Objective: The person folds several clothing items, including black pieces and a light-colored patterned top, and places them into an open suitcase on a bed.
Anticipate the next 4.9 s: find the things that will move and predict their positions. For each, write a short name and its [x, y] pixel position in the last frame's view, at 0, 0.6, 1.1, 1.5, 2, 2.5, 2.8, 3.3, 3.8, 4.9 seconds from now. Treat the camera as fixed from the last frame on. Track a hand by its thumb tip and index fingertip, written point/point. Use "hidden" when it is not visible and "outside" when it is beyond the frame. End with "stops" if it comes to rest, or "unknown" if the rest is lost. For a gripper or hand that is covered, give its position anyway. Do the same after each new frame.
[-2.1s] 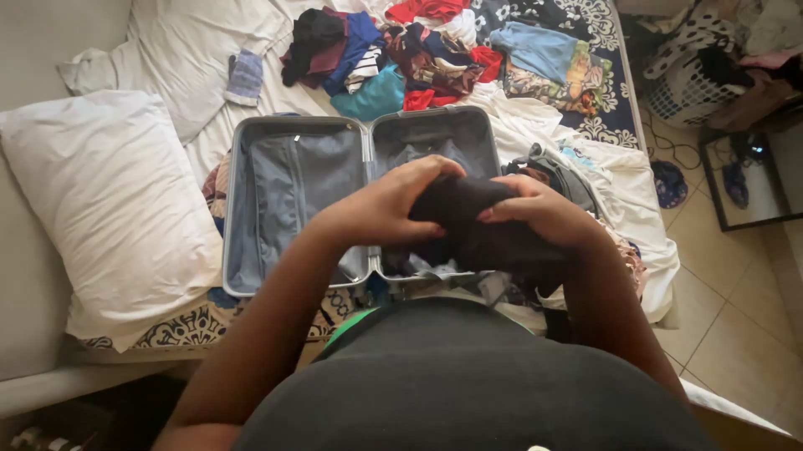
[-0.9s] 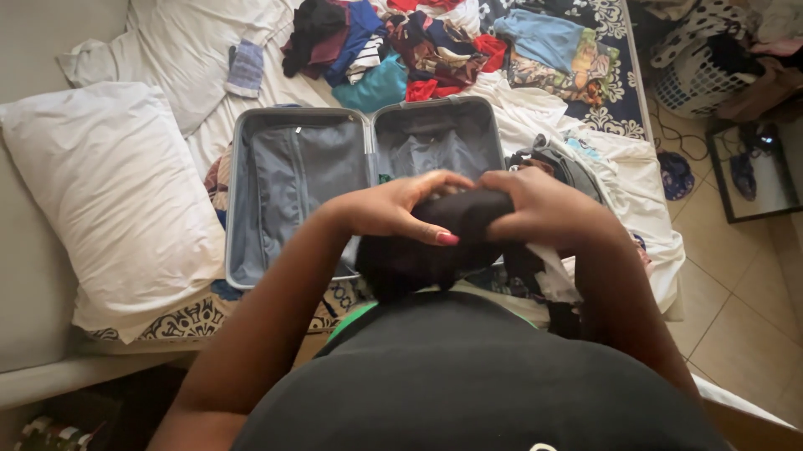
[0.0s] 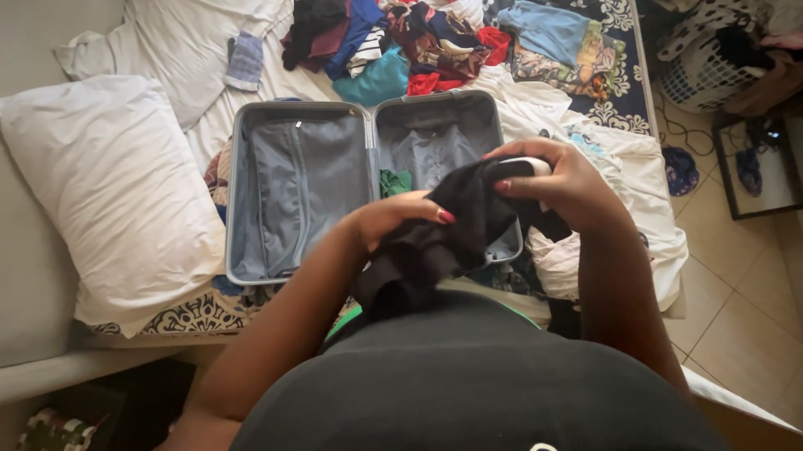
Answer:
black garment: [454, 223] [449, 194] [463, 176] [467, 176] [473, 175] [471, 185] [473, 182] [458, 211] [455, 225] [445, 168]
left hand: [438, 215]/[458, 211] [428, 191]/[446, 156] [455, 184]/[450, 136] [478, 203]/[459, 123] [411, 157]/[425, 129] [474, 208]/[472, 155] [480, 211]/[482, 155] [441, 177]/[449, 146] [433, 226]/[431, 197] [324, 137]/[345, 97]
right hand: [502, 191]/[492, 163] [561, 118]/[538, 102] [476, 172]/[471, 151] [509, 163]/[449, 143] [533, 143]/[491, 129] [499, 160]/[465, 153] [492, 162]/[471, 148] [461, 206]/[448, 181] [486, 210]/[475, 190] [588, 145]/[566, 114]

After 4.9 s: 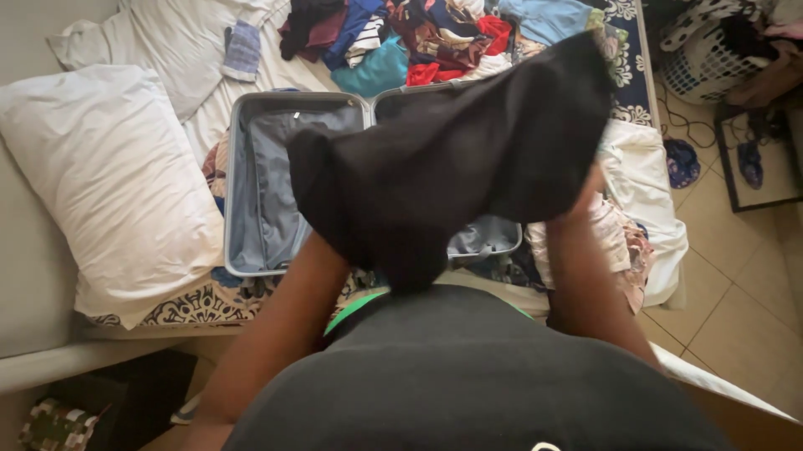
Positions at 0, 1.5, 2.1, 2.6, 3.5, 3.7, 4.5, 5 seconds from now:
black garment: [445, 165] [465, 168] [516, 172] [524, 174] [522, 177] [510, 177] [527, 195] [494, 174]
left hand: [323, 135]/[344, 95] [413, 235]/[459, 175] [485, 243]/[490, 225] [448, 227]/[451, 177] [415, 143]/[470, 139] [404, 147]/[449, 132] [448, 215]/[492, 190] [444, 166]/[453, 160]
right hand: [589, 143]/[567, 111] [511, 127]/[504, 75] [485, 190]/[514, 124] [487, 168]/[512, 126] [463, 153]/[480, 138] [489, 153]/[508, 143] [508, 194]/[512, 163] [508, 179]/[515, 145]

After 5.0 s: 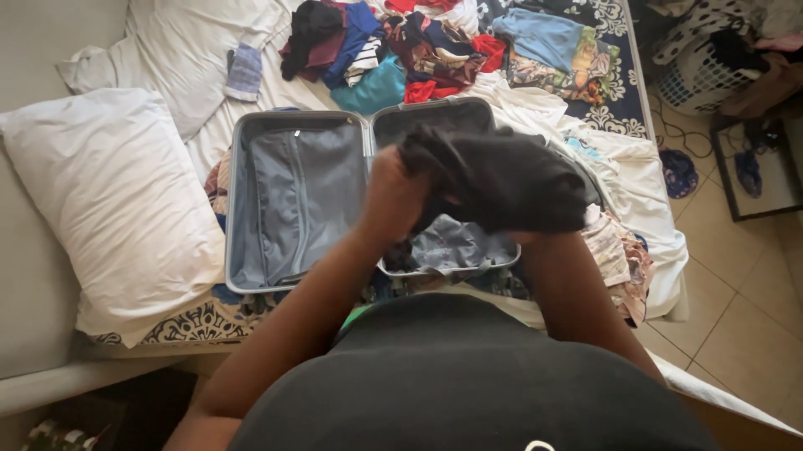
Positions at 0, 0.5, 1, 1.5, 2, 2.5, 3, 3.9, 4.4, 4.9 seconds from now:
black garment: [492, 179] [468, 163] [466, 190] [478, 204] [462, 231] [464, 222] [460, 230] [464, 237] [448, 227] [444, 228]
left hand: [442, 172]/[451, 166] [420, 127]/[421, 123] [392, 146]/[396, 122] [444, 248]/[432, 190] [446, 217]/[424, 209] [438, 187]/[448, 173] [436, 241]/[429, 202] [445, 249]/[446, 206] [429, 242]/[419, 228] [425, 249]/[422, 211]
right hand: [506, 184]/[511, 151] [528, 148]/[526, 117] [535, 158]/[522, 122] [512, 199]/[509, 179] [503, 210]/[512, 207] [505, 185]/[494, 186] [498, 232]/[487, 186] [497, 193]/[487, 191] [483, 236]/[483, 196] [491, 218]/[495, 183]

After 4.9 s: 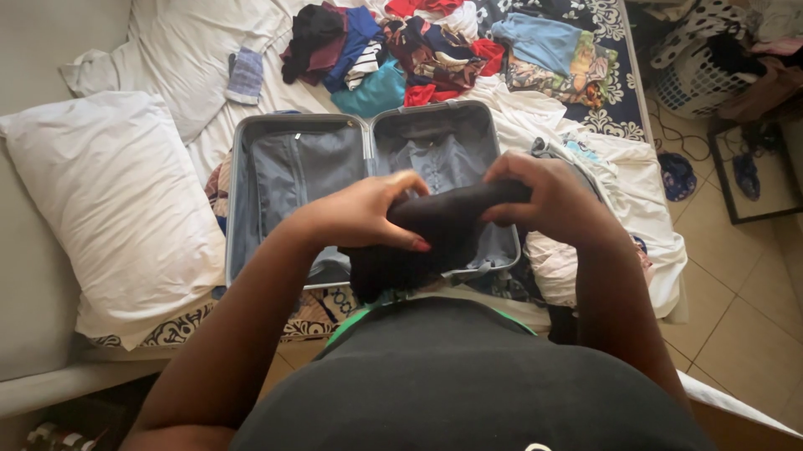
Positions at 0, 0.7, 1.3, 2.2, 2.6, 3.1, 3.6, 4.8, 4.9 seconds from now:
black garment: [442, 229] [455, 245] [447, 246] [438, 259] [442, 261] [479, 237] [460, 247] [465, 243] [456, 237]
left hand: [423, 250]/[420, 212] [428, 226]/[437, 216] [426, 264]/[431, 239] [408, 242]/[432, 234] [406, 300]/[434, 259] [411, 251]/[434, 210] [424, 271]/[439, 228] [442, 271]/[443, 220] [430, 259]/[435, 225]
right hand: [489, 219]/[493, 184] [484, 200]/[480, 197] [480, 237]/[466, 209] [494, 276]/[463, 233] [489, 265]/[470, 236] [489, 215]/[476, 199] [494, 200]/[478, 210] [497, 229]/[487, 200] [498, 240]/[487, 198]

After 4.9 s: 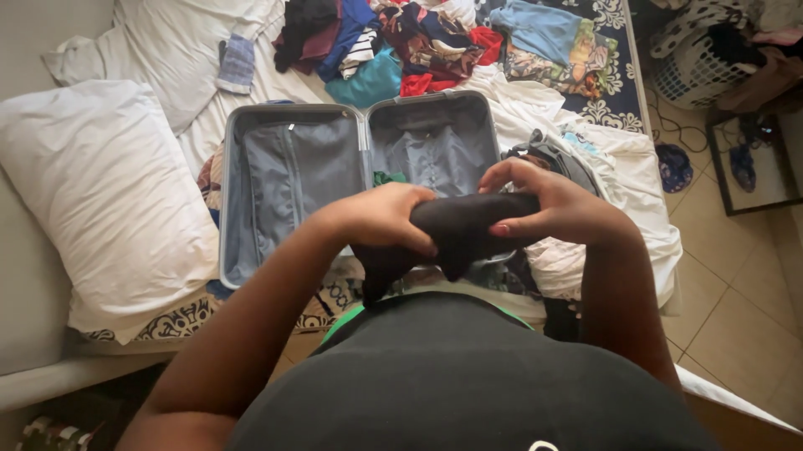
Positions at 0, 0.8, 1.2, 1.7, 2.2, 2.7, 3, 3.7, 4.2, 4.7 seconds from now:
black garment: [454, 232] [454, 225] [452, 224] [444, 164] [462, 175] [443, 179] [418, 167] [443, 182] [445, 188] [425, 207]
left hand: [429, 254]/[433, 220] [423, 254]/[445, 203] [426, 245]/[453, 185] [430, 190]/[436, 134] [416, 154]/[454, 151] [403, 142]/[454, 151] [399, 144]/[419, 138] [414, 155]/[436, 156] [429, 160]/[455, 166] [411, 151]/[441, 147]
right hand: [498, 235]/[486, 192] [508, 185]/[509, 159] [515, 148]/[505, 140] [521, 160]/[504, 194] [530, 125]/[525, 99] [496, 145]/[492, 128] [407, 194]/[433, 131] [474, 126]/[488, 122] [491, 95]/[506, 116] [410, 168]/[429, 111]

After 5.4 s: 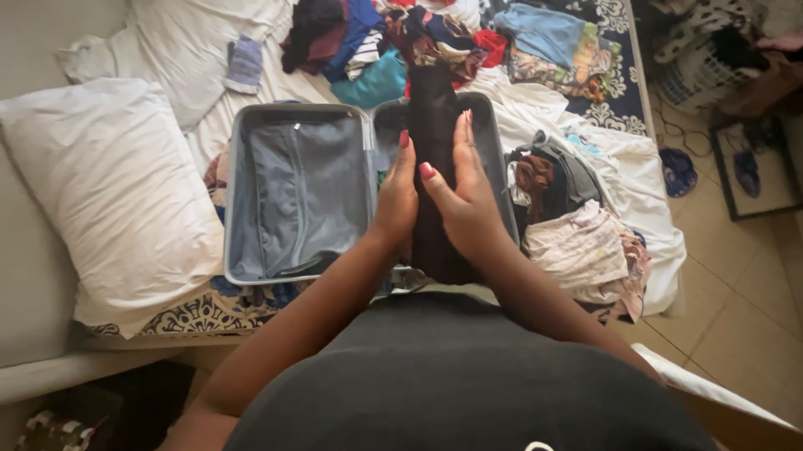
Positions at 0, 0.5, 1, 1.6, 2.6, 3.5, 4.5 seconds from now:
black garment: [434, 175] [439, 175] [447, 175] [476, 160] [487, 150] [520, 151] [511, 169]
left hand: [399, 141]/[435, 130] [409, 152]/[431, 135] [413, 151]/[444, 140] [455, 171]/[436, 138] [468, 224]/[477, 166] [480, 209]/[459, 172] [505, 215]/[488, 201]
right hand: [428, 173]/[465, 116] [443, 165]/[462, 109] [446, 185]/[468, 107] [484, 171]/[503, 98] [495, 143]/[496, 127] [580, 118]/[547, 103] [549, 140]/[532, 136]

